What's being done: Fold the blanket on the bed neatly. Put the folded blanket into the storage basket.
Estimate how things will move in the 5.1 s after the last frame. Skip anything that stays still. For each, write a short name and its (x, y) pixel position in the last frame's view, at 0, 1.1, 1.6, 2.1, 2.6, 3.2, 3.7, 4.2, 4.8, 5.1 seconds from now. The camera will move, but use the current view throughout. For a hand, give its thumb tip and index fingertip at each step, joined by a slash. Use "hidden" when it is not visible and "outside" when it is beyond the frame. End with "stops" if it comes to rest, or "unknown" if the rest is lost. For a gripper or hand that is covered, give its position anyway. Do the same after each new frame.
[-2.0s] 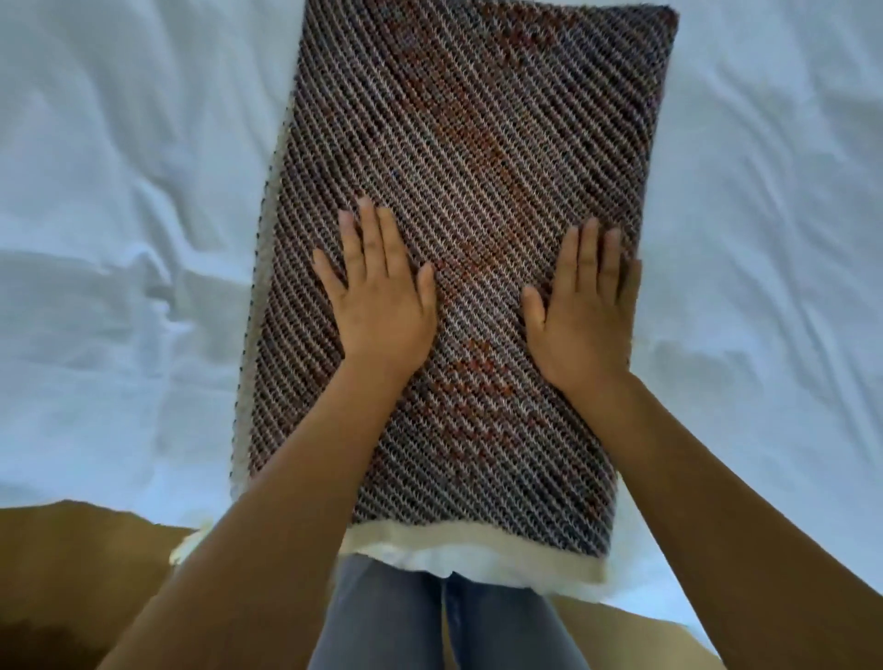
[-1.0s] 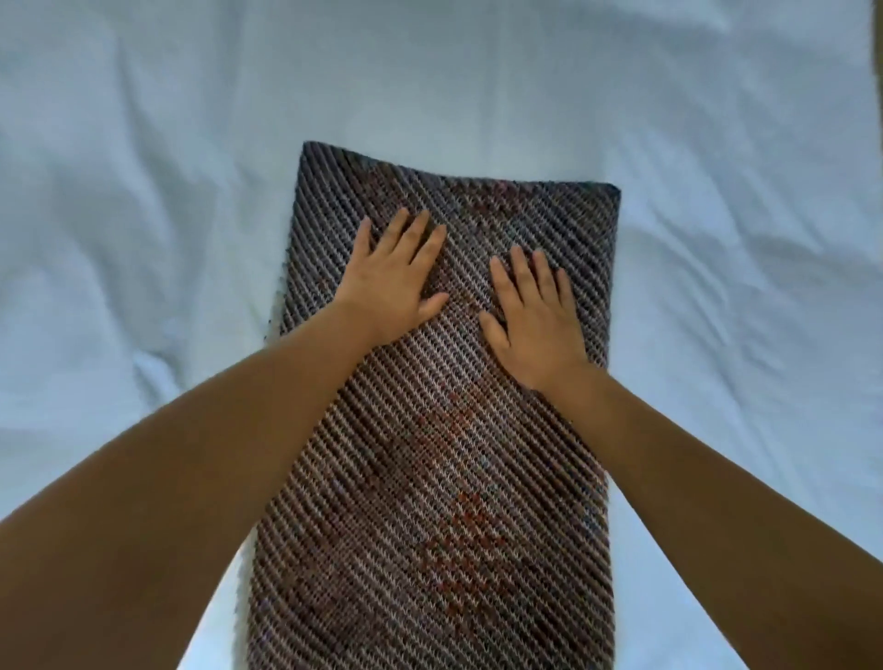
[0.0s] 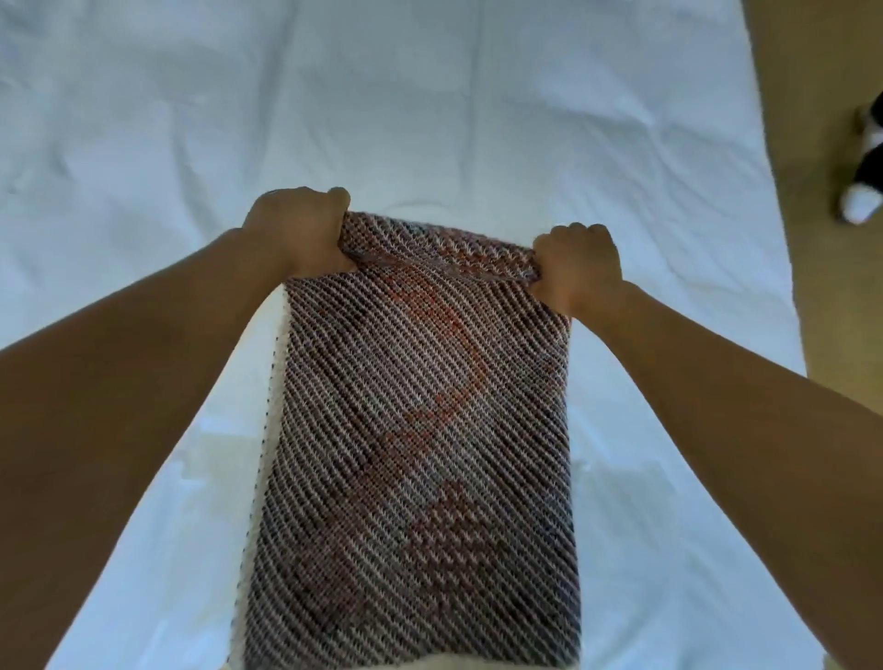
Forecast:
dark striped knit blanket: (421, 435) (421, 540) (419, 543) (419, 543) (419, 543) (419, 543) (416, 552) (499, 627) outside outside
left hand: (361, 264)/(332, 222) (343, 660)/(316, 611) (340, 483)/(286, 437) (364, 624)/(323, 575) (404, 502)/(382, 449) (380, 491)/(344, 443) (345, 522)/(271, 504) (441, 626)/(419, 556) outside outside
right hand: (535, 273)/(550, 267) (480, 663)/(495, 627) (455, 478)/(474, 425) (415, 607)/(428, 546) (415, 524)/(426, 463) (452, 497)/(478, 440) (477, 505)/(566, 461) (591, 605)/(634, 577) outside outside

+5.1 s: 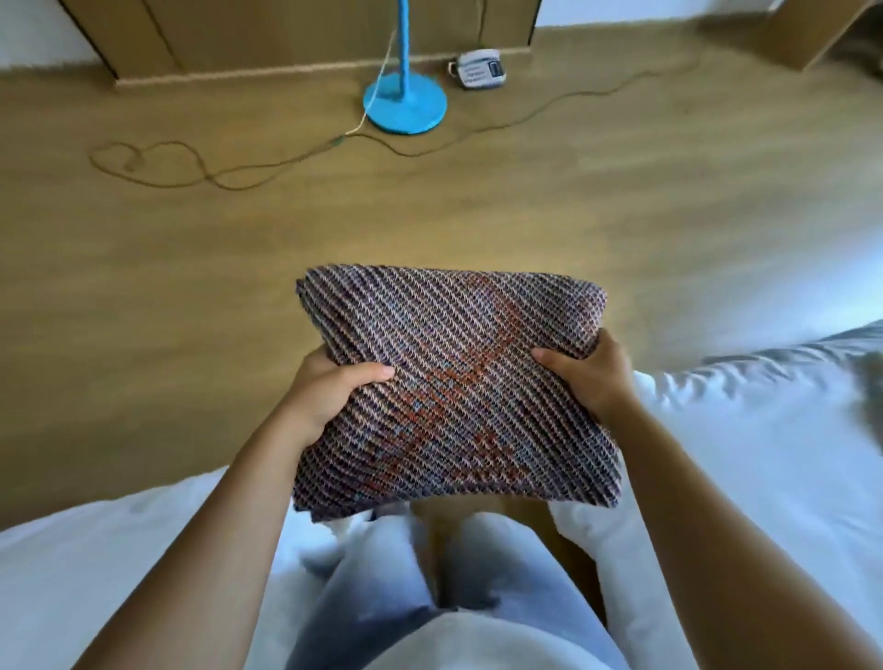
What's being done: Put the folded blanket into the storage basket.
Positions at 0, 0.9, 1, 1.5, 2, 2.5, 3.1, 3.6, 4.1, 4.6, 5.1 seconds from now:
dark striped knit blanket: (458, 384) (747, 169) (774, 152) outside outside outside outside outside outside outside outside
left hand: (394, 374)/(385, 349) (727, 115)/(720, 113) (759, 97)/(752, 95) outside outside outside outside outside outside outside outside
right hand: (529, 350)/(562, 331) (831, 165)/(852, 182) (858, 148)/(878, 169) outside outside outside outside outside outside outside outside

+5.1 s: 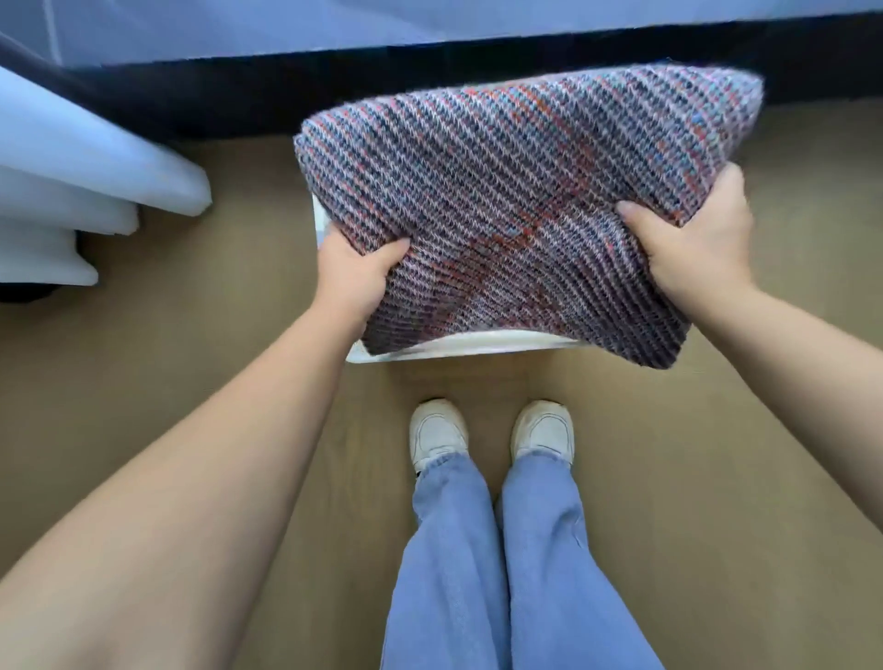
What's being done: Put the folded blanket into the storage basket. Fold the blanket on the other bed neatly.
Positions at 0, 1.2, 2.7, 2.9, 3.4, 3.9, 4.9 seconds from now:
dark striped knit blanket: (517, 214) (473, 262) (473, 262) hidden hidden hidden hidden
left hand: (406, 244)/(373, 220) (440, 321)/(393, 241) unknown
right hand: (622, 203)/(676, 177) (497, 333)/(529, 244) unknown

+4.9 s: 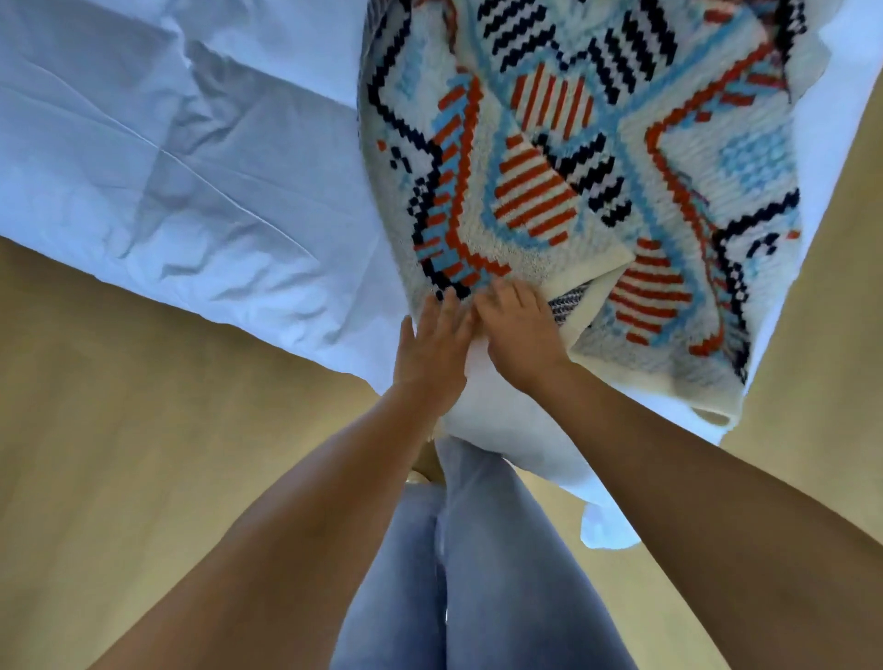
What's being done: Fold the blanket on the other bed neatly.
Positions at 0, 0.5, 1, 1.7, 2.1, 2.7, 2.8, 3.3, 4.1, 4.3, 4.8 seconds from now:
cream geometric-patterned blanket with tassels: (593, 152) (541, 103) (360, 69) (442, 103) (489, 128) (487, 110) (487, 107) (472, 114) (524, 47) stops
left hand: (461, 355)/(468, 293) (337, 287)/(349, 277) (54, 167)/(99, 165) (298, 302)/(332, 235) (534, 414)/(578, 362) (600, 344)/(595, 346) (599, 342)/(591, 342) (549, 433)/(574, 416) (713, 427)/(707, 404) (817, 431)/(795, 382) outside
right hand: (499, 328)/(481, 291) (405, 301)/(407, 288) (163, 237)/(170, 226) (336, 298)/(344, 286) (600, 437)/(614, 397) (614, 372)/(662, 323) (627, 360)/(650, 324) (618, 490)/(621, 429) (755, 462)/(761, 432) outside outside

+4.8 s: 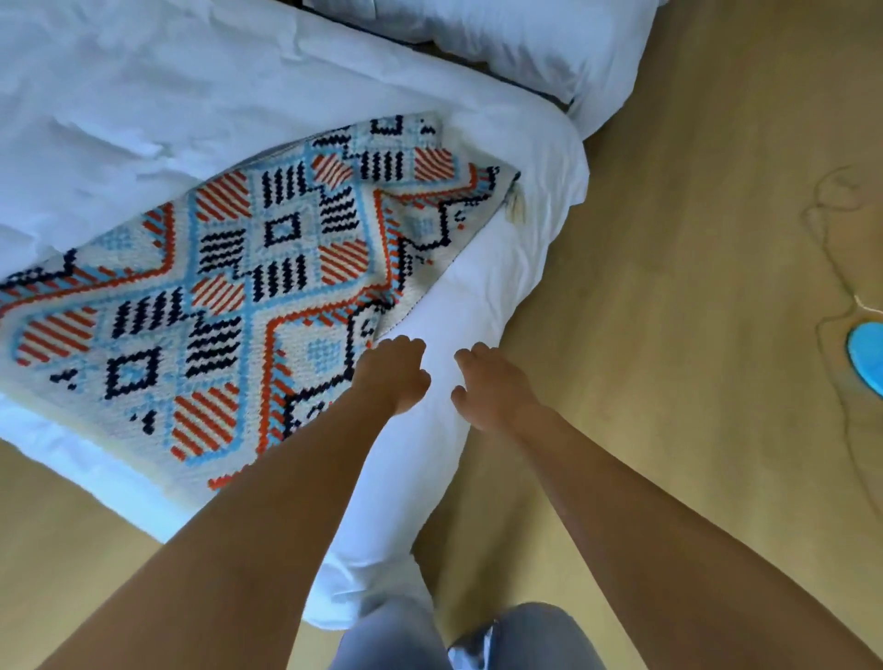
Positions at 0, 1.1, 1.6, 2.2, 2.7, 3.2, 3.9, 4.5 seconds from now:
cream geometric-patterned blanket with tassels: (262, 269) (262, 269) (262, 269) (325, 269) (334, 268) (338, 199) (326, 170) (329, 154)
left hand: (422, 362)/(417, 343) (482, 144)/(469, 147) (480, 121)/(466, 135) (430, 152)/(418, 158) (428, 157)/(423, 163) (404, 95)/(411, 102) (359, 97)/(351, 101) (362, 90)/(362, 96)
right hand: (456, 377)/(460, 357) (513, 128)/(503, 128) (474, 98)/(468, 105) (422, 124)/(413, 133) (385, 134)/(381, 142) (355, 72)/(365, 71) (310, 58)/(318, 51) (302, 61)/(302, 68)

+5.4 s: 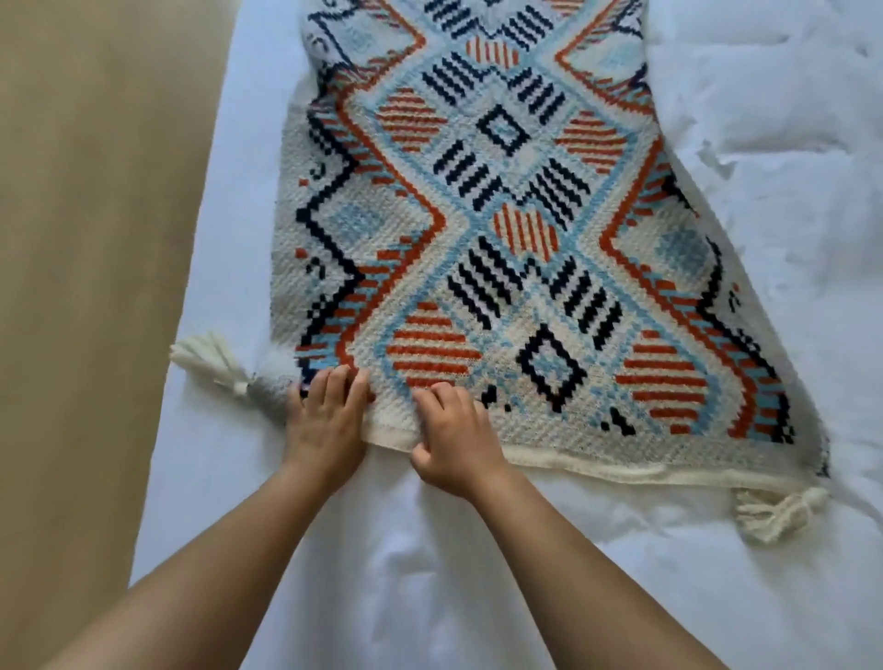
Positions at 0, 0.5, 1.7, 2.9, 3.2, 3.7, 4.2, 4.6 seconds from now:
cream geometric-patterned blanket with tassels: (504, 180) (415, 170) (560, 217) (550, 223) (515, 209) (515, 209) (515, 209) (490, 176)
left hand: (358, 429)/(360, 374) (195, 505)/(217, 501) (631, 479)/(634, 430) (705, 506)/(714, 472) (590, 521)/(596, 467) (250, 658)/(271, 576) (282, 534)/(306, 475) (248, 419)/(246, 420)
right hand: (419, 439)/(417, 397) (310, 464)/(308, 470) (735, 436)/(737, 421) (829, 487)/(832, 485) (733, 510)/(737, 476) (455, 566)/(473, 535) (337, 498)/(388, 495) (380, 421)/(363, 432)

